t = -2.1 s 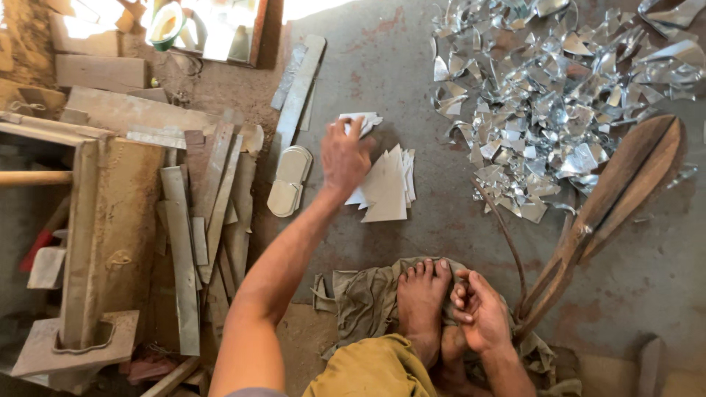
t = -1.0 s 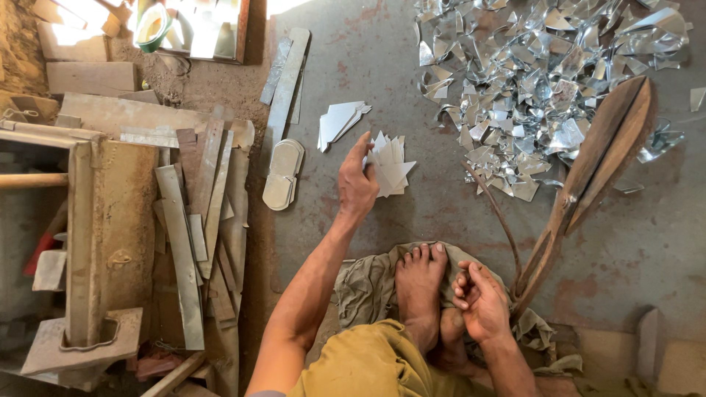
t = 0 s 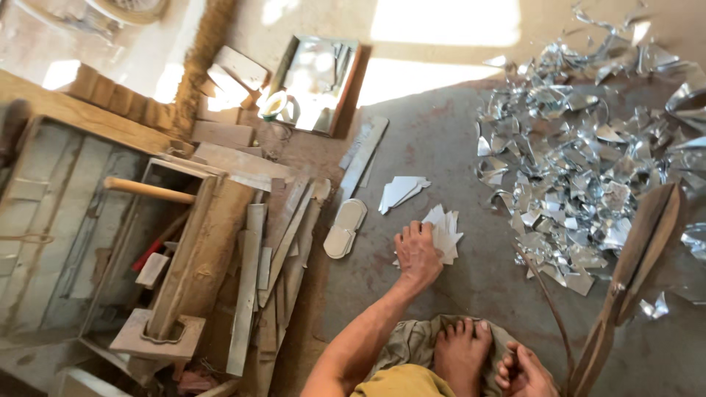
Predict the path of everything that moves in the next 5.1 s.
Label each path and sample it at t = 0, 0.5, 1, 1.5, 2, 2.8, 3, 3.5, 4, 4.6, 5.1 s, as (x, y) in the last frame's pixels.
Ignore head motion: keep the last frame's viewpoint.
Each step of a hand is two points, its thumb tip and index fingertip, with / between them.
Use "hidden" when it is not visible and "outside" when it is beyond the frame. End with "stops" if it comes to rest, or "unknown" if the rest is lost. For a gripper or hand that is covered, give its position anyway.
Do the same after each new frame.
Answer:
small stack of triangular metal pieces: (439, 237) (449, 245) (491, 340) (485, 331) (489, 337) (485, 346) (480, 344) (435, 321) (426, 304) (483, 330) (485, 331)
single triangular metal piece: hidden hidden hidden hidden hidden hidden hidden (474, 320) (435, 261) stops
left hand: (438, 249)/(433, 222) (447, 253)/(438, 232) (510, 312)/(511, 343) (516, 300)/(515, 300) (520, 310)/(522, 309) (495, 319)/(506, 311) (491, 317)/(505, 310) (454, 292)/(464, 287) (438, 279)/(450, 273) (496, 318)/(507, 297) (496, 324)/(508, 298)
right hand: (520, 332)/(505, 327) (508, 319)/(498, 310) (476, 342)/(496, 309) (480, 346)/(496, 316) (483, 342)/(502, 319) (479, 365)/(506, 341) (487, 364)/(505, 334) (478, 322)/(480, 308) (447, 344)/(463, 310) (474, 356)/(497, 326) (474, 358)/(504, 334)

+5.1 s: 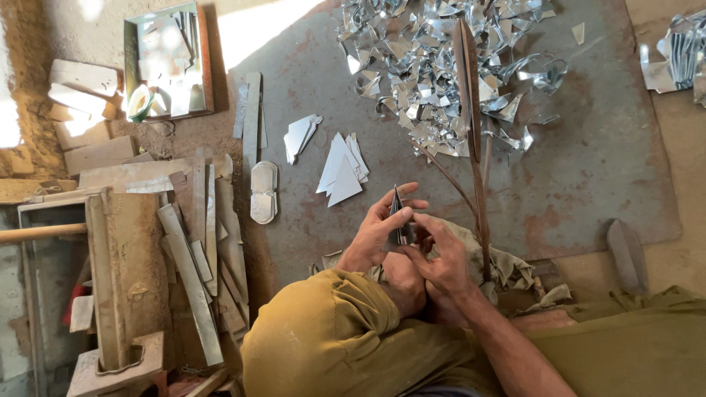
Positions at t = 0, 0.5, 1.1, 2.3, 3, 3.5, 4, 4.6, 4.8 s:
small stack of triangular metal pieces: (400, 221) (393, 221) (386, 230) (391, 234) (400, 220) (421, 210) (435, 205) (447, 188) (447, 154)
left hand: (406, 211)/(413, 187) (398, 203)/(396, 194) (387, 191)/(397, 197) (381, 193)/(382, 201) (389, 192)/(390, 182) (415, 194)/(408, 167) (419, 191)/(428, 163) (446, 216)/(438, 144) (448, 183)/(430, 104)
right hand: (403, 247)/(416, 216) (405, 239)/(413, 220) (438, 220)/(440, 221) (409, 247)/(408, 217) (421, 231)/(419, 211) (435, 228)/(438, 199) (459, 227)/(455, 199) (467, 212)/(464, 182) (482, 221)/(497, 189)

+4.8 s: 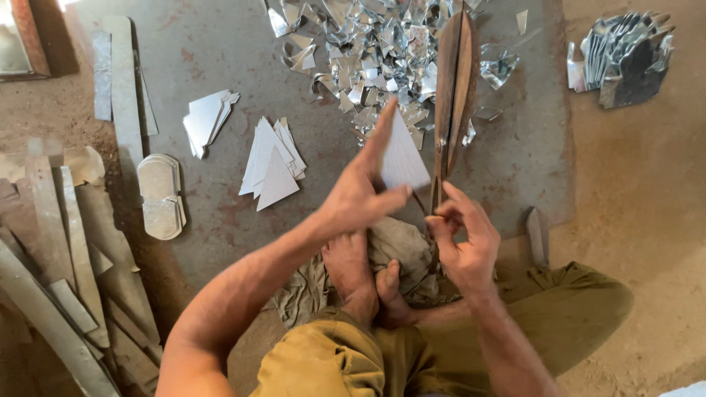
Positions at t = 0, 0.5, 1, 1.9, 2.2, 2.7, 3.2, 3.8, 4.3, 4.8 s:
small stack of triangular metal pieces: (403, 158) (428, 79) (439, 86) (430, 97) (366, 16) (460, 263) (447, 223) (445, 83) (461, 102) (463, 102)
left hand: (402, 189)/(385, 97) (428, 119)/(412, 18) (433, 129)/(428, 32) (427, 140)/(420, 50) (397, 51)/outside (420, 244)/(434, 187) (419, 215)/(412, 217) (423, 69)/(428, 52) (436, 87)/(437, 73) (432, 85)/(436, 73)
right hand: (429, 222)/(446, 190) (428, 323)/(430, 295) (424, 286)/(439, 259) (417, 293)/(414, 292) (427, 311)/(457, 274) (454, 271)/(450, 270) (442, 236)/(447, 229) (416, 330)/(428, 286) (422, 311)/(425, 280) (418, 291)/(414, 278)

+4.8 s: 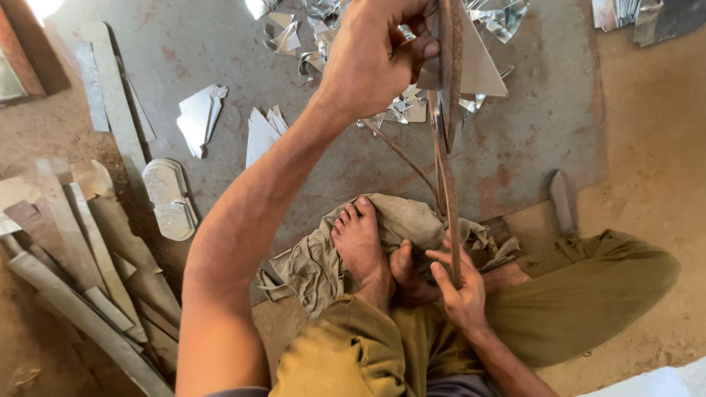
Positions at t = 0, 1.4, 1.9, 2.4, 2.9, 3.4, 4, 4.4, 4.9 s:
small stack of triangular metal pieces: (461, 61) (432, 34) (329, 213) (332, 214) (322, 212) (322, 189) (322, 160) (322, 139) (323, 146)
left hand: (424, 45)/(426, 31) (426, 20)/(421, 11) (321, 220)/(313, 216) (324, 229)/(320, 216) (314, 223)/(312, 212) (299, 226)/(295, 217) (316, 197)/(323, 182) (338, 164)/(288, 97) (346, 139)/(298, 90)
right hand: (435, 268)/(430, 255) (432, 271)/(454, 243) (329, 226)/(332, 235) (332, 236)/(340, 239) (327, 232)/(326, 237) (337, 224)/(340, 181) (345, 195)/(353, 165) (328, 149)/(336, 148) (327, 151)/(337, 151)

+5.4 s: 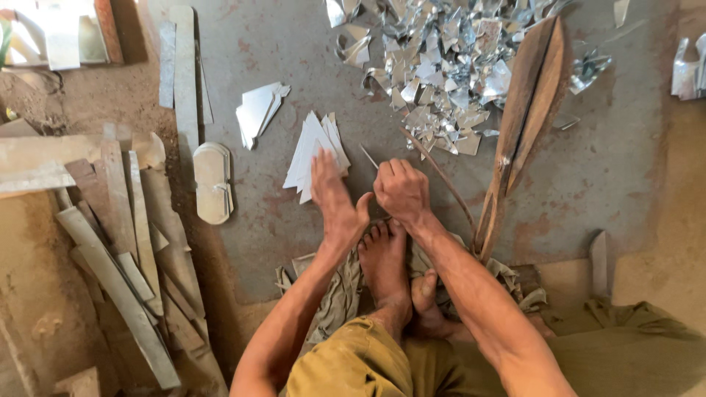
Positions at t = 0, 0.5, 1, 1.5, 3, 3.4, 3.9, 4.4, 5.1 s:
large rusty metal shears: (504, 163) (504, 163) (504, 163) (504, 163) (503, 161) (502, 156) (492, 172) (493, 164) (494, 158)
small stack of triangular metal pieces: (370, 159) (397, 203) (382, 192) (400, 191) (498, 68) (501, 67) (498, 79) (499, 93) (501, 111)
left hand: (374, 181)/(323, 127) (398, 201)/(400, 185) (372, 189)/(377, 184) (383, 185)/(388, 180) (495, 62)/(496, 55) (496, 65)/(499, 47) (488, 75)/(489, 63) unknown
right hand: (372, 165)/(377, 170) (396, 203)/(390, 199) (413, 230)/(419, 202) (436, 219)/(444, 200) (463, 315)/(484, 278) (461, 299)/(467, 270) (462, 300)/(453, 283) (469, 292)/(459, 276) (462, 296)/(454, 281)

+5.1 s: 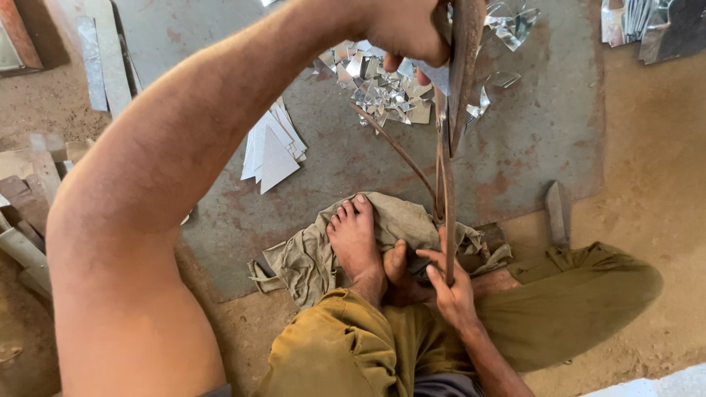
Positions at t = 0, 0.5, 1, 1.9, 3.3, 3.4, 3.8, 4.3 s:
small stack of triangular metal pieces: (438, 73) (439, 83) (409, 81) (429, 94) (423, 89) (416, 85) (339, 159) (367, 196)
left hand: (432, 60)/(438, 60) (435, 72)/(439, 69) (401, 81)/(399, 59) (425, 99)/(423, 82) (420, 96)/(428, 73) (415, 84)/(421, 61) (331, 167)/(333, 152) (366, 196)/(372, 186)
right hand: (431, 262)/(423, 249) (430, 271)/(421, 253) (431, 275)/(427, 250) (434, 277)/(435, 246) (434, 266)/(427, 253) (433, 269)/(431, 252) (401, 222)/(411, 188) (401, 188)/(397, 167)

